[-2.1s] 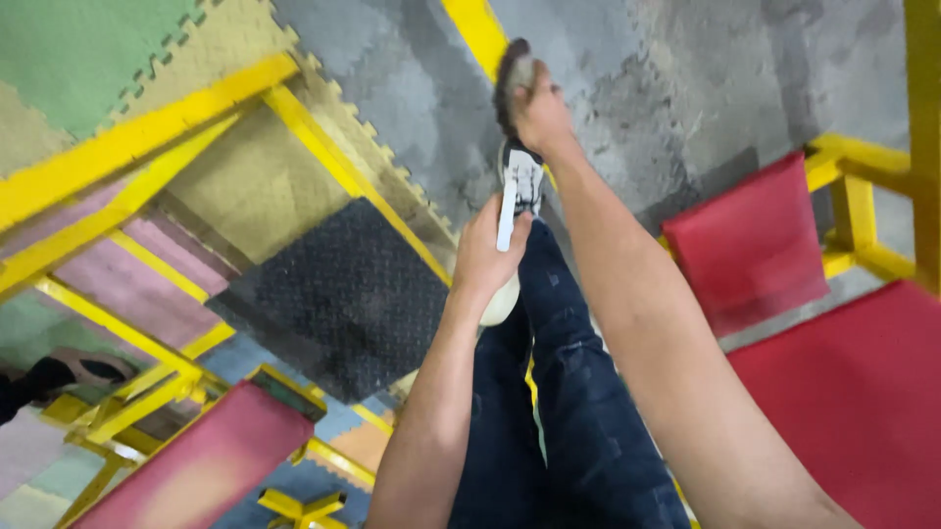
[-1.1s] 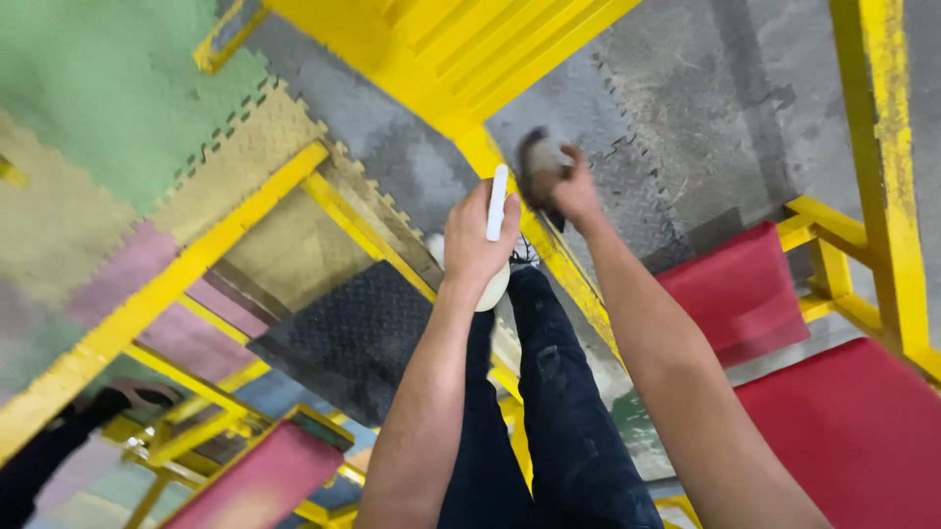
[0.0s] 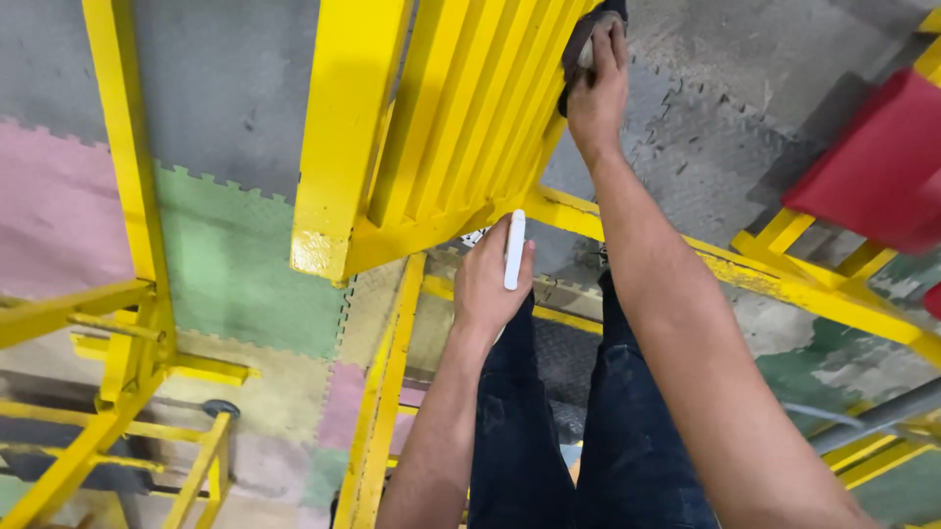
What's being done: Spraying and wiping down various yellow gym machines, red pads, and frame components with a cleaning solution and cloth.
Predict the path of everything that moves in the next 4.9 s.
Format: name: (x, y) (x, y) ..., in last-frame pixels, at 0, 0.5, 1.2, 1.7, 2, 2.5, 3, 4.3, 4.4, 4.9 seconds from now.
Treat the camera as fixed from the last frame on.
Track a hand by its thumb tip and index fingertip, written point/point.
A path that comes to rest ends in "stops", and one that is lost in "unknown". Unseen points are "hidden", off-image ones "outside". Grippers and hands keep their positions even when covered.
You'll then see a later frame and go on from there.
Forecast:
white spray bottle: (513, 259) (516, 266) (494, 270) (492, 269) (499, 260) (501, 252) (492, 258) (462, 284) (459, 288) (468, 283)
dark-edged gray cleaning cloth: (588, 50) (555, 113) (530, 127) (519, 165) outside (518, 121) (502, 172) (512, 110) (490, 158) outside
left hand: (529, 243)/(516, 213) (534, 252)/(522, 217) (514, 251)/(496, 215) (516, 245)/(494, 209) (523, 230)/(497, 191) (525, 222)/(496, 188) (517, 224)/(483, 191) (480, 249)/(450, 218) (475, 252)/(447, 222) (486, 247)/(451, 209)
right hand: (588, 76)/(599, 29) (565, 124)/(563, 87) (537, 146)/(541, 104) (520, 192)/(527, 147) (595, 22)/outside (526, 136)/(531, 102) (499, 195)/(502, 155) (508, 125)/(524, 90) (505, 156)/(493, 161) outside

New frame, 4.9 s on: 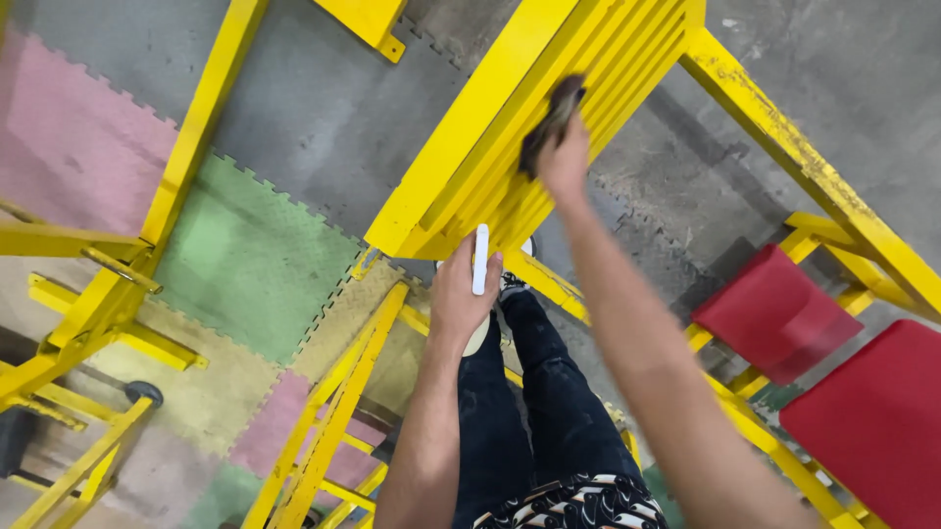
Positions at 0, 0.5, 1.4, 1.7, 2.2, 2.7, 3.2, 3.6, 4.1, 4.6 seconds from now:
white spray bottle: (479, 276) (497, 254) (443, 227) (440, 227) (419, 238) (380, 258) (385, 261) (373, 245) (341, 245) (317, 237)
dark-edged gray cleaning cloth: (553, 121) (534, 145) (513, 149) (492, 174) (466, 212) (472, 163) (506, 109) (462, 189) (432, 120) (508, 10)
left hand: (498, 255)/(480, 230) (512, 237)/(497, 210) (467, 213)/(455, 177) (467, 215)/(462, 180) (448, 225)/(444, 189) (410, 244)/(403, 206) (412, 246)/(406, 209) (400, 228)/(393, 190) (365, 224)/(357, 190) (341, 212)/(335, 181)
right hand: (555, 131)/(569, 105) (536, 154)/(550, 128) (497, 168)/(524, 144) (483, 194)/(503, 164) (458, 230)/(475, 203) (460, 197)/(486, 157) (496, 135)/(523, 99) (461, 207)/(473, 178) (391, 161)/(398, 134) (473, 36)/outside

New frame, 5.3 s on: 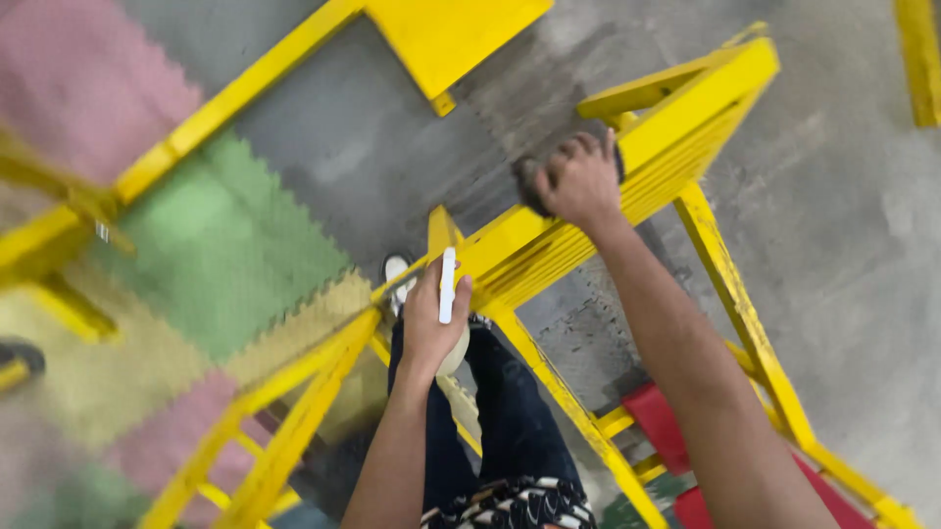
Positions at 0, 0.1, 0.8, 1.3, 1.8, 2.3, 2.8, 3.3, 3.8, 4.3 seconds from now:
white spray bottle: (447, 301) (436, 316) (381, 394) (360, 404) (341, 397) (382, 371) (425, 345) (417, 346) (407, 350) (347, 355)
dark-edged gray cleaning cloth: (562, 169) (539, 189) (389, 287) (374, 295) (439, 284) (474, 296) (473, 273) (479, 285) (470, 277) (379, 288)
left hand: (466, 277)/(450, 255) (453, 291)/(439, 276) (385, 367)/(371, 358) (362, 379)/(347, 367) (345, 374)/(332, 361) (387, 356)/(378, 340) (431, 332)/(423, 320) (422, 330)/(415, 324) (413, 333)/(405, 324) (351, 332)/(348, 323)
right hand: (538, 175)/(554, 173) (510, 189)/(529, 188) (404, 306)/(378, 287) (360, 293)/(371, 280) (440, 307)/(432, 286) (467, 306)/(465, 290) (460, 277)/(461, 256) (471, 298)/(469, 276) (460, 287)/(460, 262) (393, 315)/(365, 296)

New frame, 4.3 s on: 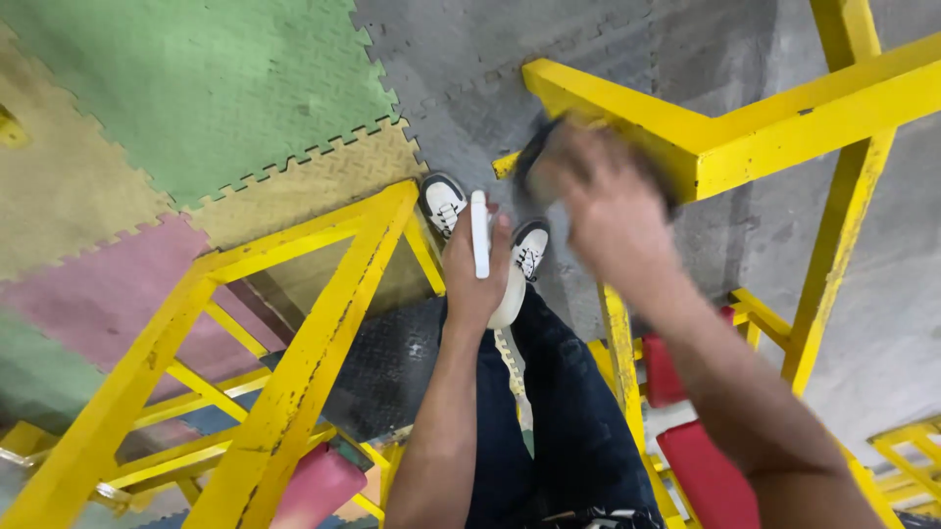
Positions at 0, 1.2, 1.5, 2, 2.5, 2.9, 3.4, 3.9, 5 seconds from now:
white spray bottle: (485, 253) (482, 130) (500, 116) (476, 164) (540, 241) (540, 331) (579, 482) outside hidden
dark-edged gray cleaning cloth: (576, 159) (567, 85) (552, 83) (585, 97) (645, 147) (640, 201) (818, 238) outside hidden
left hand: (504, 220)/(490, 203) (497, 115)/(481, 99) (514, 105)/(503, 97) (494, 141)/(476, 130) (564, 224)/(548, 194) (587, 300)/(551, 255) (711, 480)/(560, 337) outside unknown
right hand: (585, 208)/(548, 166) (550, 110)/(564, 73) (541, 98)/(546, 71) (566, 125)/(565, 108) (628, 162)/(643, 131) (624, 202)/(611, 110) (817, 258)/(791, 86) unknown

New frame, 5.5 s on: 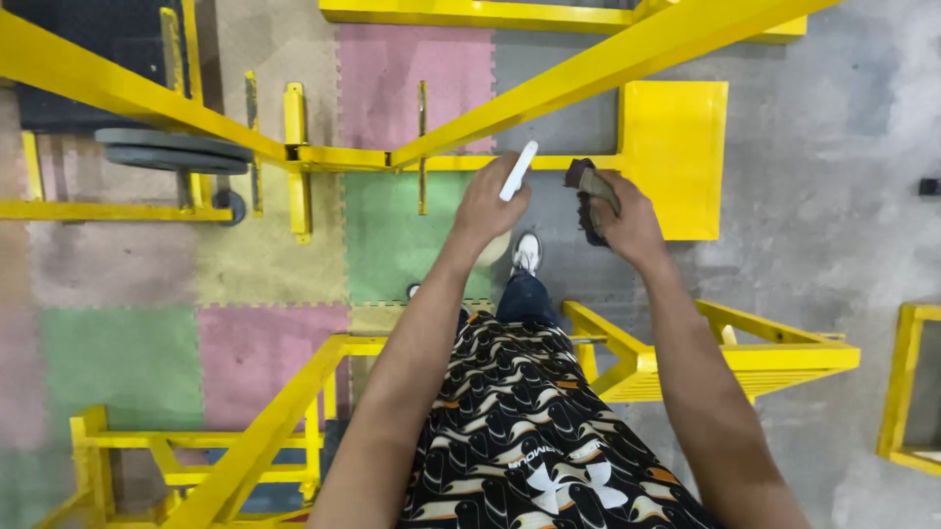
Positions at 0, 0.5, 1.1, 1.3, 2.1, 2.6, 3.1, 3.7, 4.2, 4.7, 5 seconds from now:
white spray bottle: (510, 188) (574, 148) (553, 169) (536, 186) (462, 187) (433, 186) (432, 194) (428, 223) (420, 245) (402, 222) (401, 196)
dark-edged gray cleaning cloth: (593, 198) (680, 41) (534, 105) (536, 102) (489, 110) (453, 128) (421, 146) (418, 208) (427, 212) (401, 167) (407, 154)
left hand: (522, 186)/(523, 169) (585, 149)/(580, 133) (565, 168)/(548, 148) (547, 182)/(528, 163) (468, 180)/(450, 168) (436, 182)/(425, 170) (433, 187)/(419, 184) (427, 214)/(413, 214) (419, 236)/(406, 234) (401, 212)/(391, 209) (401, 189)/(391, 184)
right hand: (595, 202)/(601, 172) (692, 77)/(671, 34) (536, 128)/(520, 108) (535, 124)/(519, 108) (511, 110)/(491, 90) (472, 126)/(453, 109) (434, 149)/(416, 134) (441, 215)/(415, 219) (440, 211)/(425, 205) (406, 177)/(392, 175) (415, 165)/(404, 163)

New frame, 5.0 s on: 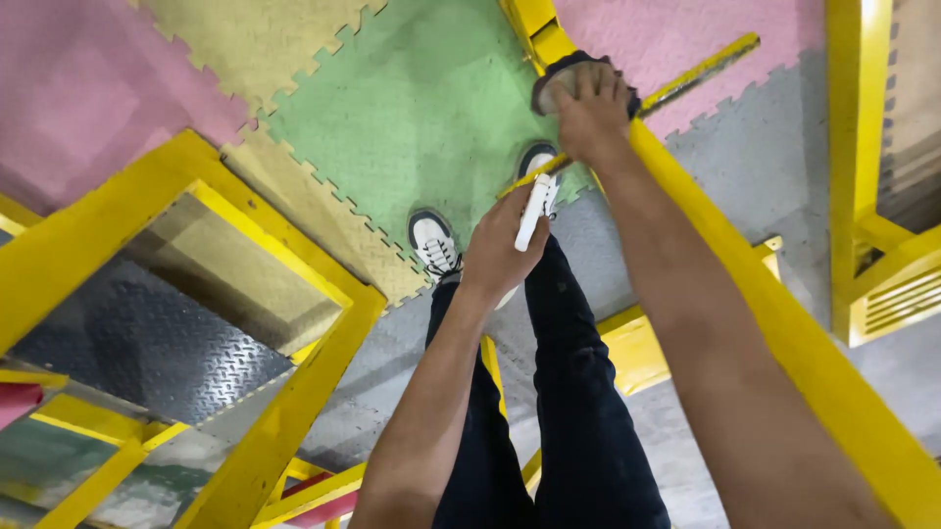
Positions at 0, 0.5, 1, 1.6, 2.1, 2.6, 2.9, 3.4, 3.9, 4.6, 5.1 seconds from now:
white spray bottle: (528, 226) (544, 160) (569, 149) (629, 148) (608, 165) (536, 213) (482, 213) (433, 129) (441, 63) (411, 78) (394, 67)
dark-edged gray cleaning cloth: (576, 85) (563, 77) (544, 80) (695, 72) (696, 68) (569, 95) (569, 97) outside outside outside outside
left hand: (542, 218)/(537, 184) (564, 150)/(555, 116) (590, 144)/(579, 104) (648, 144)/(641, 101) (628, 162)/(618, 121) (560, 200)/(550, 170) (502, 202)/(486, 166) (452, 119)/(432, 85) (450, 56)/(440, 32) (421, 72)/(409, 48) (402, 58)/(388, 39)
right hand: (565, 117)/(554, 87) (554, 109)/(562, 85) (555, 107)/(551, 70) (672, 82)/(687, 77) (669, 91)/(683, 69) (553, 112)/(550, 83) (546, 99)/(546, 68) outside outside outside (513, 25)/(513, 8)

